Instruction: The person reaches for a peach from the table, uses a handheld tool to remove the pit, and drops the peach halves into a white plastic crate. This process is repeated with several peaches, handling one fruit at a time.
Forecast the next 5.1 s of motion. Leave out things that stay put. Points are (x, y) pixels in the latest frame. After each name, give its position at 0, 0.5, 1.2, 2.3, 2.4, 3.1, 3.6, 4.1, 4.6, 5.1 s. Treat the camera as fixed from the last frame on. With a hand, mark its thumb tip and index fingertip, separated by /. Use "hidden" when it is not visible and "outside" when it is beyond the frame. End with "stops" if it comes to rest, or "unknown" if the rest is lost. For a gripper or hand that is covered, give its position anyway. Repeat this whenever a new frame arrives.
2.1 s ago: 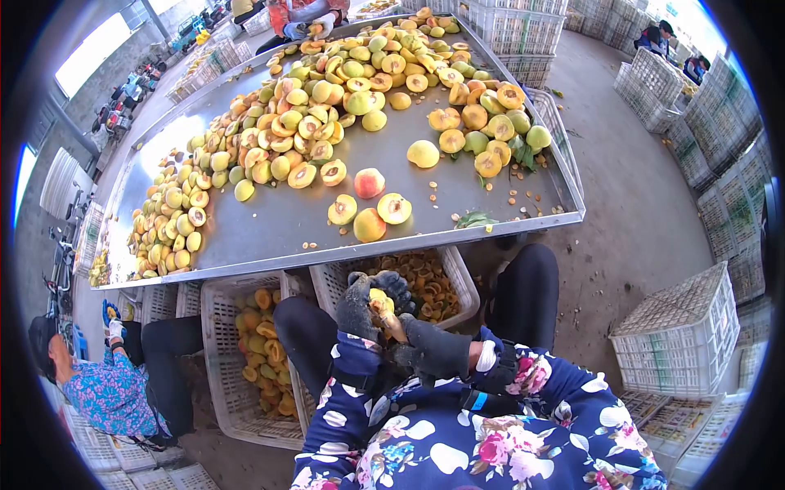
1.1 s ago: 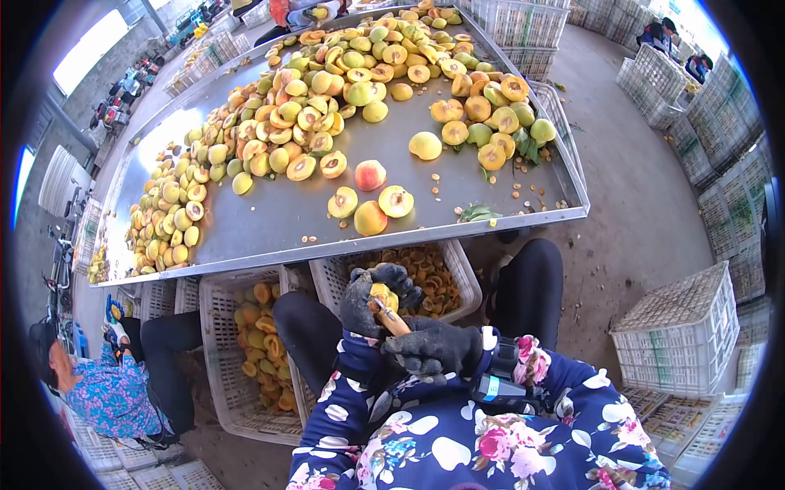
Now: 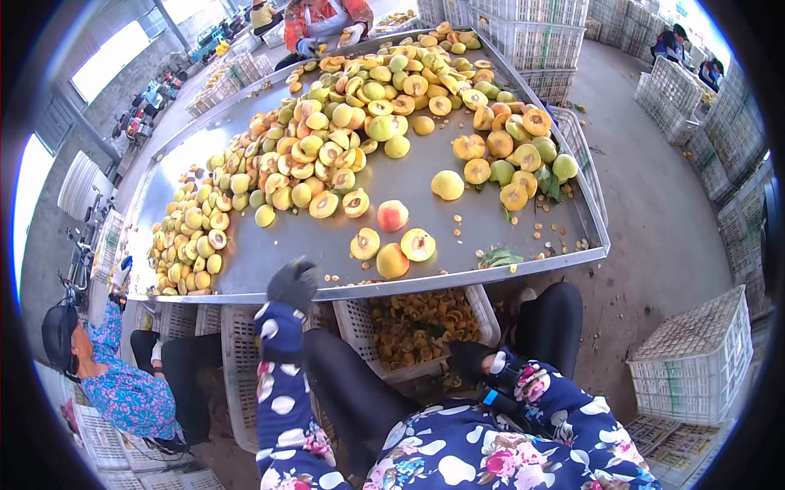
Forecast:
wooden-handled pitting tool: (444, 329) (453, 318) (472, 317) (437, 347) (432, 347) (422, 351) (426, 357) (423, 367) (419, 367) (417, 368)
yellow peach half: (364, 244) (385, 249) (446, 341) (413, 339) (412, 339) (411, 338) (417, 344) stops
left hand: (314, 271)/(312, 267) (390, 247)/(386, 234) (448, 339)/(448, 321) (390, 321)/(415, 299) (382, 318)/(415, 299) (390, 320)/(415, 312) (403, 318)/(426, 315) (397, 322)/(424, 320) (400, 326)/(413, 323) (402, 329)/(410, 322)
right hand: (450, 366)/(454, 358) (454, 340)/(451, 338) (462, 338)/(451, 331) (442, 375)/(442, 353) (437, 375)/(438, 355) (432, 374)/(423, 355) (432, 384)/(433, 372) (424, 393)/(421, 388) (420, 396)/(421, 385) (418, 393)/(415, 376)

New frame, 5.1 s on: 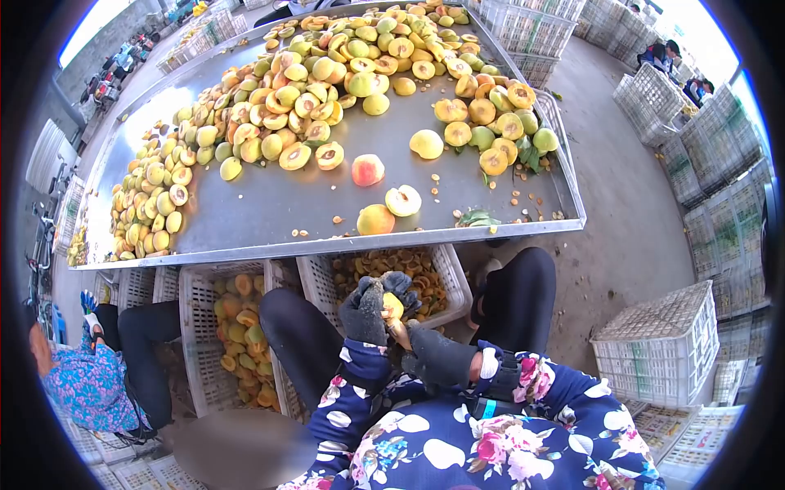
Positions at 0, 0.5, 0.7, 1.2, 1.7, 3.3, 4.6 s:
wooden-handled pitting tool: (396, 328) (395, 332) (394, 333) (389, 325) (392, 331) hidden (407, 275)
yellow peach half: (391, 306) (388, 311) (385, 313) (379, 305) (381, 310) (263, 336) hidden
large yellow peach half: (294, 156) (294, 156) (294, 156) (294, 156) (294, 156) (294, 156) (326, 222)
left hand: (379, 286)/(388, 279) (368, 287)/(397, 278) (366, 288)/(396, 279) (356, 281)/(376, 269) (365, 283)/(390, 278) (245, 308)/(267, 300) (318, 214)/(330, 196)
right hand: (398, 357)/(394, 338) (400, 362)/(393, 353) (401, 364)/(391, 351) (399, 351)/(398, 337) (397, 357)/(399, 359) (431, 333)/(431, 322) (419, 305)/(412, 281)

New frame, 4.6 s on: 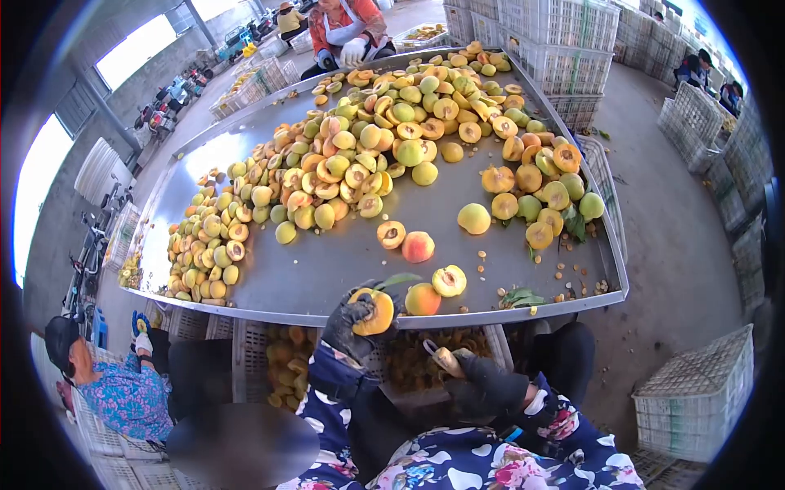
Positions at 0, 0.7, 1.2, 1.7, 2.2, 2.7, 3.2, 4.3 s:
wooden-handled pitting tool: (444, 359) (455, 359) (440, 382) (439, 388) (444, 398) (440, 401) (432, 405) (425, 395)
large yellow peach half: (372, 311) (414, 381) (421, 379) (423, 387) (428, 395) (427, 391) (426, 382) (421, 371)
left hand: (364, 305)/(376, 284) (403, 366)/(427, 347) (419, 360)/(430, 341) (419, 368)/(431, 350) (422, 371)/(441, 362) (409, 363)/(435, 358) (405, 362)/(428, 349) (400, 357)/(412, 339)
right hand: (452, 387)/(449, 364) (455, 388)/(460, 372) (448, 407)/(451, 390) (447, 409)/(444, 395) (458, 413)/(460, 404) (447, 421)/(447, 411) (435, 424)/(428, 421) (420, 414)/(416, 414)

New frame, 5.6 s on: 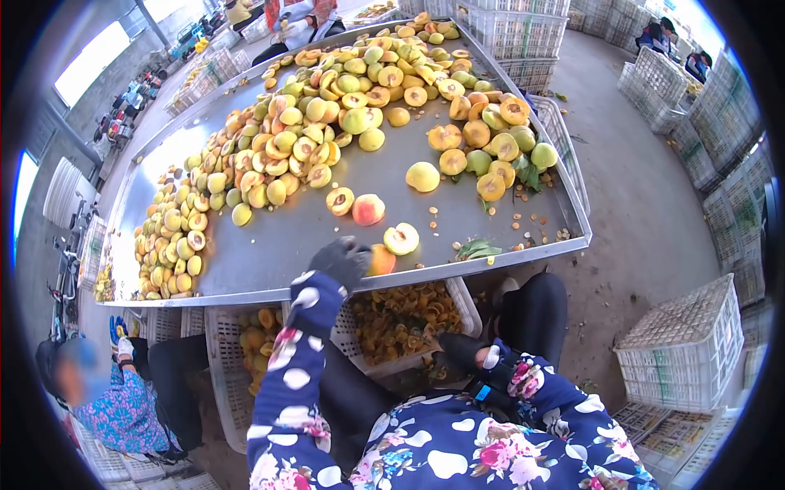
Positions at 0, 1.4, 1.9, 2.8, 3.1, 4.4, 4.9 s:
wooden-handled pitting tool: hidden (418, 318) (420, 322) (426, 321) (428, 334) (391, 350) (389, 345)
orange-green peach: (379, 260) (391, 333) (401, 342) (373, 345) (356, 345) (373, 350) (371, 344)
left hand: (362, 255)/(351, 247) (365, 321)/(390, 294) (428, 355)/(403, 309) (359, 335)/(380, 310) (328, 320)/(377, 308) (358, 328)/(378, 320) (353, 325)/(371, 312)
right hand: (437, 358)/(441, 348) (413, 350)/(412, 330) (411, 344)/(406, 339) (422, 341)/(419, 340) (429, 354)/(427, 348) (403, 369)/(403, 359) (395, 373)/(399, 351)

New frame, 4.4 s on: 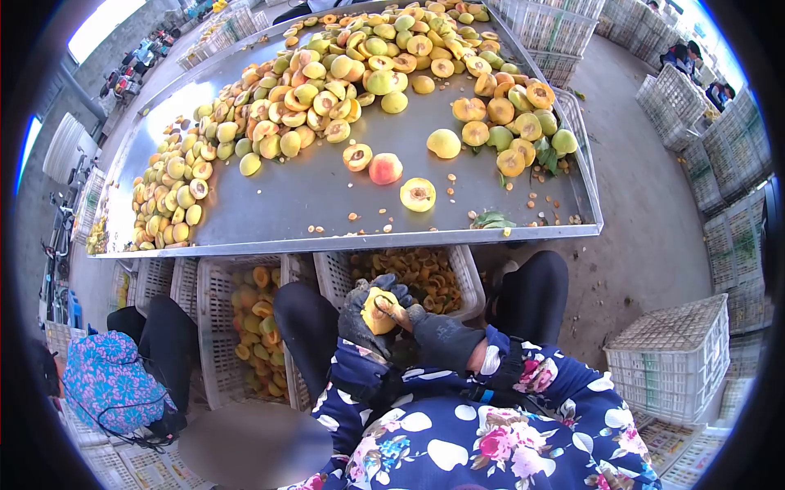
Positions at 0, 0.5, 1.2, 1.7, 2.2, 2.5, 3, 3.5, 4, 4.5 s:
wooden-handled pitting tool: (397, 314) (397, 307) (393, 319) (393, 318) (385, 323) (392, 324) (391, 327) (387, 335) (388, 331) (386, 328)
left hand: (367, 287)/(387, 281) (360, 284)/(380, 271) (366, 290)/(383, 293) (373, 298)/(382, 292) (374, 297)/(385, 296) (372, 289)/(388, 293) (371, 288)/(384, 289) (379, 302)/(390, 299) (377, 291)/(392, 292) (370, 291)/(392, 284)
right hand: (409, 335)/(409, 324) (401, 338)/(405, 315) (401, 345)/(405, 335) (403, 345)/(406, 335) (392, 348)/(390, 338) (400, 351)/(404, 342) (398, 349)/(401, 343) (392, 355)/(393, 350) (389, 358)/(394, 361) (386, 348)/(386, 351)

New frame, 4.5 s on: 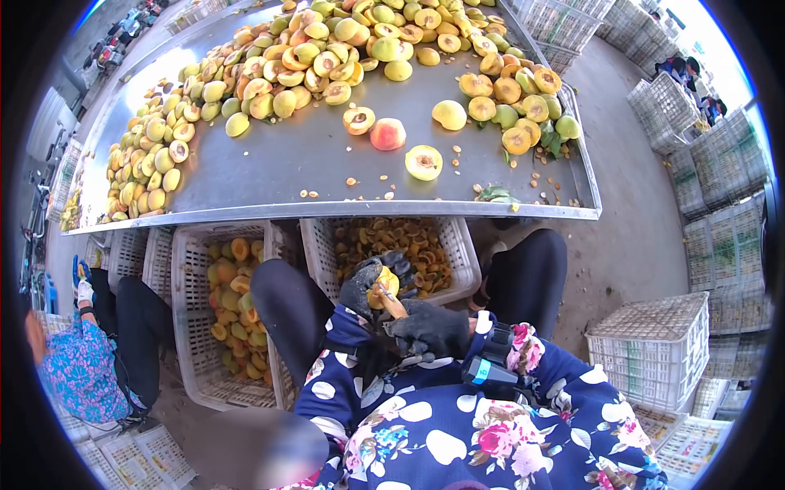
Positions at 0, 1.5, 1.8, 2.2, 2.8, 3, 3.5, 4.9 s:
wooden-handled pitting tool: (391, 304) hidden hidden (434, 240) (452, 249) (431, 269) (429, 272) (413, 287)
orange peach half with dark pit: (358, 120) (358, 120) (364, 127) (378, 182) (396, 245) (405, 253) (406, 261) (398, 271)
left hand: (369, 263)/(392, 257) (328, 120)/(323, 118) (370, 123)/(357, 120) (385, 181)/(379, 158) (390, 233)/(411, 214) (377, 227)/(412, 213) (385, 231)/(418, 218) (390, 246)/(412, 244)
right hand: (392, 326)/(391, 329) (419, 307)/(423, 297) (418, 299)/(419, 289) (434, 269)/(425, 251) (450, 280)/(449, 261) (436, 305)/(438, 281) (428, 305)/(434, 279) (413, 314)/(410, 317)

